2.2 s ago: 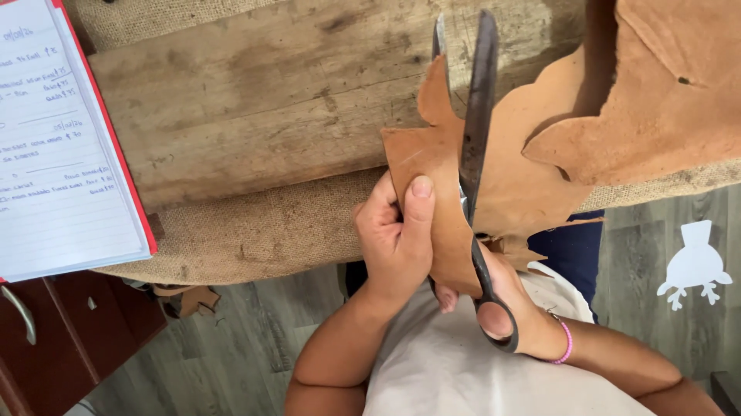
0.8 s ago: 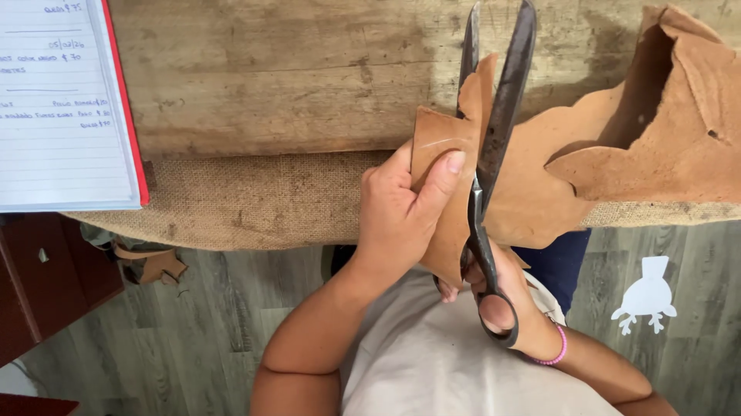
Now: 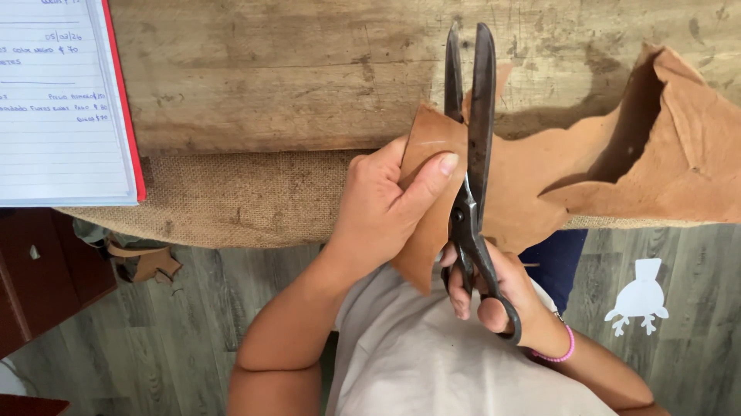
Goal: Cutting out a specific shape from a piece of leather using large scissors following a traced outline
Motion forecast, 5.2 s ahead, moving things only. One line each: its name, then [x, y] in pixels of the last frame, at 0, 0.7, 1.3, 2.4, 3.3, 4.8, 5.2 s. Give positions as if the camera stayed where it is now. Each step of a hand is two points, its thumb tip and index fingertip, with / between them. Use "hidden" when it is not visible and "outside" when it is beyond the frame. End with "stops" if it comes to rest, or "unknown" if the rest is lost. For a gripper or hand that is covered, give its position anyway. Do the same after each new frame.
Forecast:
large metal scissors: [467, 210] [478, 219] [484, 230] [489, 255] [516, 228] [537, 241] [526, 245]
small rounded leather cutout: [434, 196] [438, 211] [437, 229] [417, 268] [437, 205] [448, 214] [448, 223]
left hand: [447, 160]/[436, 180] [463, 175]/[461, 184] [475, 192]/[448, 214] [480, 232]/[433, 244] [498, 208]/[486, 239] [547, 211]/[528, 223] [546, 225]/[522, 247]
right hand: [495, 313]/[443, 263] [501, 321]/[450, 270] [509, 330]/[457, 276] [536, 357]/[470, 298] [525, 331]/[475, 269] [575, 341]/[512, 290] [541, 320]/[507, 285]

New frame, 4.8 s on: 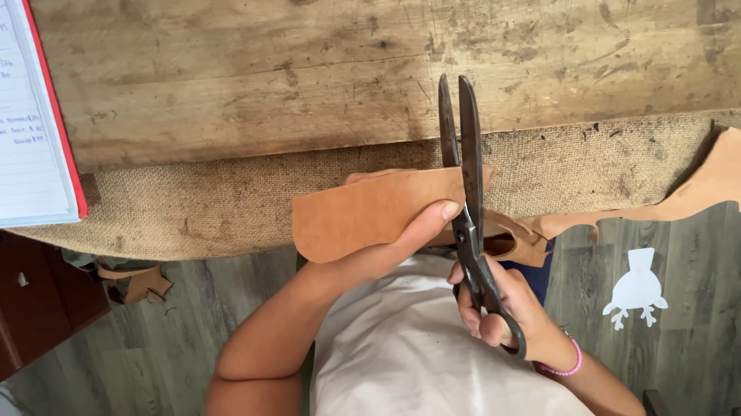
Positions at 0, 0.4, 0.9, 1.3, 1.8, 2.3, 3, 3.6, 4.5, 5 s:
large metal scissors: [467, 235] [466, 240] [461, 243] [465, 213] [638, 193] [699, 212] [673, 367] [652, 187] [608, 199] [640, 266]
small rounded leather cutout: [376, 213] [377, 221] [374, 223] [387, 228] outside outside hidden hidden hidden hidden
large tan leather sheet: [527, 235] [527, 235] [527, 235] [527, 235] [527, 235] [548, 240] [535, 324] [418, 146] [383, 139] [381, 127]
left hand: [451, 202]/[439, 216] [451, 216]/[437, 240] [448, 223]/[437, 252] [451, 253]/[468, 259] outside [432, 253]/[436, 255] unknown
right hand: [496, 330]/[453, 286] [482, 313]/[450, 281] [465, 314]/[444, 279] [462, 308]/[447, 256] [633, 318]/[556, 238] [616, 262]/[623, 248] [673, 378]/[685, 370] [578, 198]/[624, 203] [518, 226]/[570, 219] [637, 263]/[660, 255]

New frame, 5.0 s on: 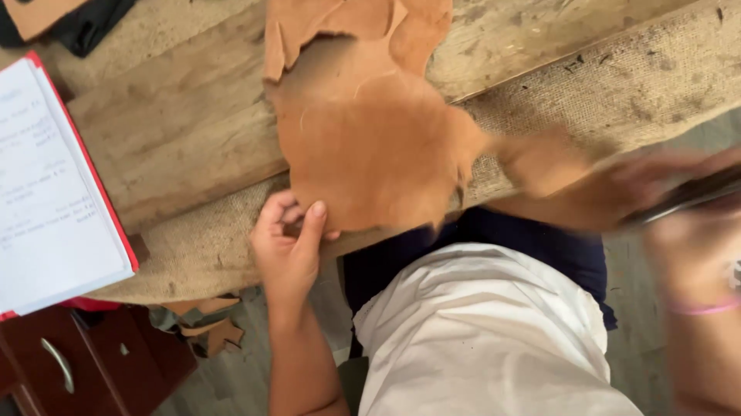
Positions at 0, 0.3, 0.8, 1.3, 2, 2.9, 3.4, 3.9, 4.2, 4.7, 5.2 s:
large metal scissors: [695, 194] [668, 196] [614, 200] [533, 261] [469, 165] [460, 176] [463, 178] [459, 172] [459, 178] [457, 177] [464, 180]
large tan leather sheet: [365, 127] [383, 90] [386, 126] [392, 126] [368, 97] [367, 106] [365, 106] [353, 100] [350, 98] [356, 99] [355, 104]
left hand: [318, 203]/[311, 195] [341, 175]/[326, 163] [433, 235]/[439, 224] [442, 196]/[449, 231] [409, 159]/[423, 201] [412, 166]/[420, 203] [411, 166]/[420, 203] [398, 190]/[388, 187] [393, 154]/[411, 120] [390, 165]/[415, 131] [385, 173]/[413, 131]

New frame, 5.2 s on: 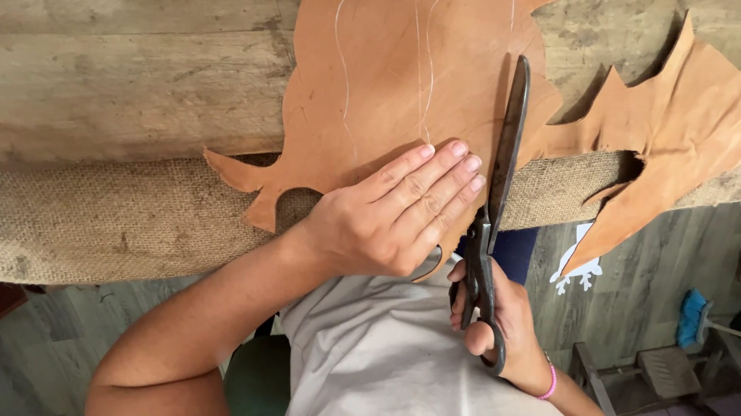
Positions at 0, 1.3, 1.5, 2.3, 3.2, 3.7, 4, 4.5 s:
large tan leather sheet: [405, 104] [409, 104] [408, 103] [408, 117] [408, 130] [410, 131] [409, 144] [407, 145]
left hand: [438, 227]/[480, 178] [440, 229]/[480, 181] [441, 229]/[482, 180] [439, 250]/[475, 200] [439, 267]/[473, 220] [441, 269]/[472, 221] [440, 284]/[473, 238] [438, 286]/[472, 238]
right hand: [485, 344]/[453, 280] [481, 338]/[450, 280] [476, 335]/[452, 282] [481, 341]/[450, 288] [480, 338]/[453, 282] [461, 317]/[458, 292] [488, 339]/[456, 251] [473, 336]/[451, 275]

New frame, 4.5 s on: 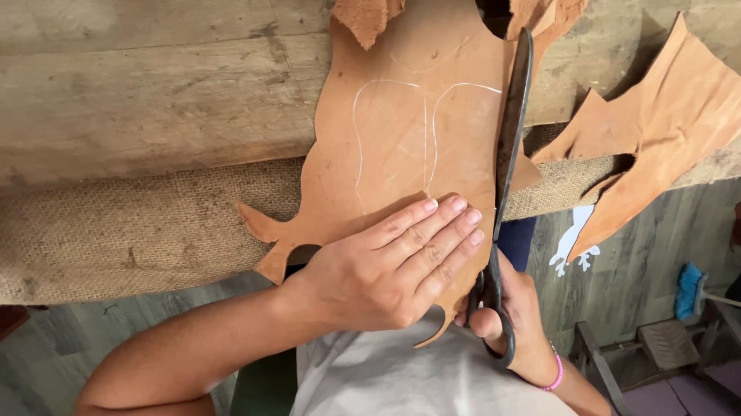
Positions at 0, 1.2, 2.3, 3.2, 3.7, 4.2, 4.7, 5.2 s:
large metal scissors: [497, 226] [493, 217] [482, 217] [482, 211] [480, 193] [693, 287] [683, 281] [639, 261]
large tan leather sheet: [411, 144] [408, 151] [407, 163] [404, 170] [385, 144] [327, 121] stops
jagged leather offcut: [660, 127] [660, 127] [660, 127] [660, 127] [660, 127] [660, 127] [632, 220] [230, 259]
left hand: [450, 282]/[481, 233] [443, 297]/[478, 253] [446, 305]/[477, 263] [446, 316]/[473, 272] [419, 290]/[451, 253] [491, 286]/[487, 236] [504, 316]/[511, 303] [134, 329]/[120, 309]
right hand: [487, 327]/[459, 267] [503, 324]/[454, 230] [477, 314]/[452, 236] [477, 313]/[451, 237] [503, 308]/[449, 248] [637, 268]/[669, 269] [641, 266]/[665, 276] [641, 229]/[608, 243]

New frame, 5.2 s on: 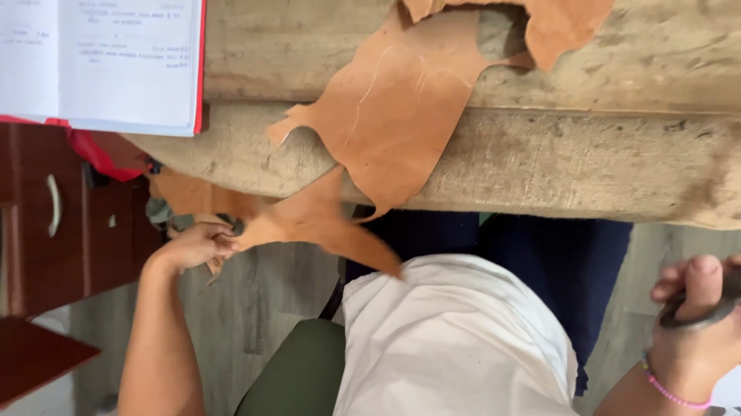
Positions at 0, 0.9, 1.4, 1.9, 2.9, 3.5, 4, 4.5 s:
large metal scissors: [712, 300] outside outside [704, 226] [522, 176] [518, 183] [514, 196] [516, 202]
large tan leather sheet: [399, 98] [473, 47] [529, 60] [501, 76] [498, 78] [492, 81] [493, 83] [497, 89]
left hand: [239, 247]/[235, 236] [337, 151]/[339, 154] [400, 72]/[401, 57] [450, 192]/[460, 171] [495, 141]/[502, 149] [492, 141]/[503, 149] [496, 142]/[508, 149] [503, 148]/[498, 145]
right hand: [710, 260]/[674, 277] outside unknown

